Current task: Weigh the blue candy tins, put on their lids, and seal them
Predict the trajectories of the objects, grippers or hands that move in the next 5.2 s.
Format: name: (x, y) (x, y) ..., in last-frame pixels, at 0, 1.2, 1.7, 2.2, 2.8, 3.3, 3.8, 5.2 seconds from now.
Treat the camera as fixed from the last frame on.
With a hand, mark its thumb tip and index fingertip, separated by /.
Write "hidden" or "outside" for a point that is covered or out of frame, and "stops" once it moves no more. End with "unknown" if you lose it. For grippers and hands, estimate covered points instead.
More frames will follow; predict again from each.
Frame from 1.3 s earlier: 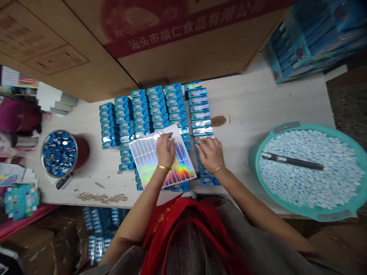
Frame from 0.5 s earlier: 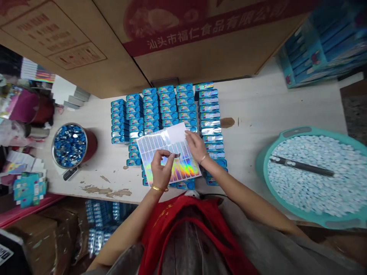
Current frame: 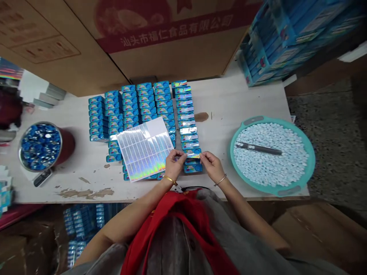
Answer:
holographic sticker sheet: (146, 149) (146, 149) (146, 149) (146, 149) (146, 149) (146, 149) (146, 149) (139, 152)
holographic seal sticker: hidden hidden hidden hidden (160, 156) (198, 161) (197, 160) (195, 160)
left hand: (186, 154)/(184, 156) (146, 129)/(148, 124) (145, 133)/(147, 134) (142, 129)/(145, 131) (157, 155)/(152, 158) (190, 160)/(190, 163) (190, 160)/(187, 156) (136, 152)/(135, 154)
right hand: (200, 154)/(200, 161) (171, 137)/(168, 131) (154, 135)/(152, 129) (152, 138)/(151, 131) (169, 155)/(167, 159) (206, 162)/(205, 167) (205, 160)/(202, 159) (150, 137)/(149, 135)

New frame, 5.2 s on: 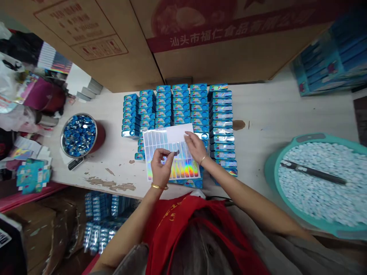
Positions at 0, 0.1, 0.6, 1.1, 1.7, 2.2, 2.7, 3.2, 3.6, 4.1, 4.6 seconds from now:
holographic sticker sheet: (171, 152) (171, 152) (171, 152) (171, 152) (171, 152) (171, 152) (171, 152) (171, 152) (171, 154) (187, 152) (182, 152)
row of sealed blue candy tins: (223, 131) (223, 131) (223, 131) (223, 131) (223, 131) (217, 140) (226, 139) (247, 142) (248, 137) stops
holographic seal sticker: (173, 154) (188, 159) (238, 187) (233, 179) (231, 177) hidden hidden hidden hidden hidden hidden
holographic seal sticker: hidden hidden hidden hidden hidden hidden hidden hidden hidden (181, 128) (179, 112)
left hand: (174, 153)/(171, 155) (183, 159)/(178, 161) (227, 184)/(224, 185) (225, 179)/(224, 179) (229, 186)/(231, 169) (220, 179)/(230, 158) (234, 175)/(245, 156) (252, 176)/(262, 153) (161, 131)/(159, 129) (179, 124)/(183, 123) (173, 110)/(170, 113)
right hand: (187, 138)/(183, 136) (203, 146)/(193, 149) (248, 188)/(246, 192) (243, 179)/(239, 180) (248, 172)/(244, 162) (207, 94)/(210, 82) (218, 95)/(218, 84) (237, 97)/(242, 85) (187, 118)/(188, 108) (187, 119)/(187, 125) (187, 115)/(185, 116)

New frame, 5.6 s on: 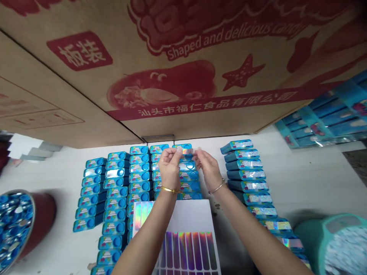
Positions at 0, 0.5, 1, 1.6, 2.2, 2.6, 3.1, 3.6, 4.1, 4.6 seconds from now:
holographic sticker sheet: (175, 244) (175, 244) (175, 244) (175, 244) (175, 244) (182, 254) (172, 253) stops
holographic seal sticker: hidden hidden hidden (164, 220) (164, 220) (163, 228) (174, 198) (193, 163) (189, 156) (186, 158)
left hand: (182, 148)/(178, 152) (180, 147)/(180, 150) (181, 149)/(169, 139) (163, 210)/(167, 204) (162, 215)/(167, 204) (163, 240)/(166, 235) (171, 201)/(164, 204) (186, 162)/(183, 166) (182, 156)/(180, 155) (173, 168)/(173, 165)
right hand: (201, 148)/(194, 155) (196, 145)/(196, 151) (196, 153)/(193, 153) (173, 209)/(173, 212) (173, 210)/(175, 211) (173, 209)/(174, 210) (179, 209)/(178, 204) (201, 164)/(201, 171) (197, 157)/(195, 160) (199, 173)/(195, 165)

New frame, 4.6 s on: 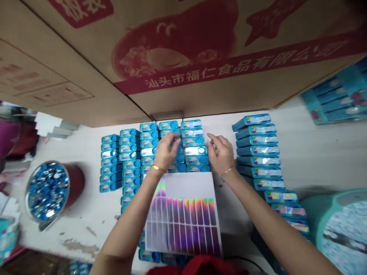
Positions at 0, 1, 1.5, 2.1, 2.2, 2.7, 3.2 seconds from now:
holographic seal sticker: hidden (170, 182) (198, 143) stops
left hand: (179, 142)/(179, 139) (158, 187)/(154, 190) (189, 142)/(188, 146) (190, 140)/(178, 133) (186, 142)/(178, 136) (152, 184)/(158, 178) (153, 185)/(155, 179)
right hand: (205, 146)/(201, 140) (180, 188)/(175, 187) (207, 141)/(210, 149) (207, 147)/(200, 142) (208, 151)/(201, 145) (167, 187)/(163, 181) (167, 190)/(163, 182)

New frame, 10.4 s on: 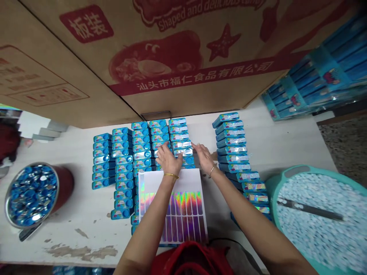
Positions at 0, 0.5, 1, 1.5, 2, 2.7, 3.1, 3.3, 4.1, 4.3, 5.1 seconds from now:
holographic sticker sheet: (172, 205) (172, 205) (172, 205) (171, 223) (171, 215) (171, 215) (174, 216) (173, 218) outside outside outside
holographic seal sticker: hidden hidden (143, 189) (128, 210) (184, 175) (187, 161) (186, 165) (186, 165) hidden hidden hidden
left hand: (181, 153)/(169, 143) (146, 168)/(150, 163) (141, 184)/(146, 179) (122, 215)/(118, 216) (173, 174)/(172, 178) (182, 162)/(170, 154) (153, 185)/(149, 179) (143, 210)/(140, 204) outside outside unknown
right hand: (197, 146)/(190, 146) (173, 168)/(169, 161) (152, 182)/(152, 178) (152, 194)/(149, 189) (191, 173)/(192, 177) (197, 162)/(194, 158) (201, 189)/(203, 189) (199, 207)/(203, 207) (202, 274)/(202, 228) outside unknown

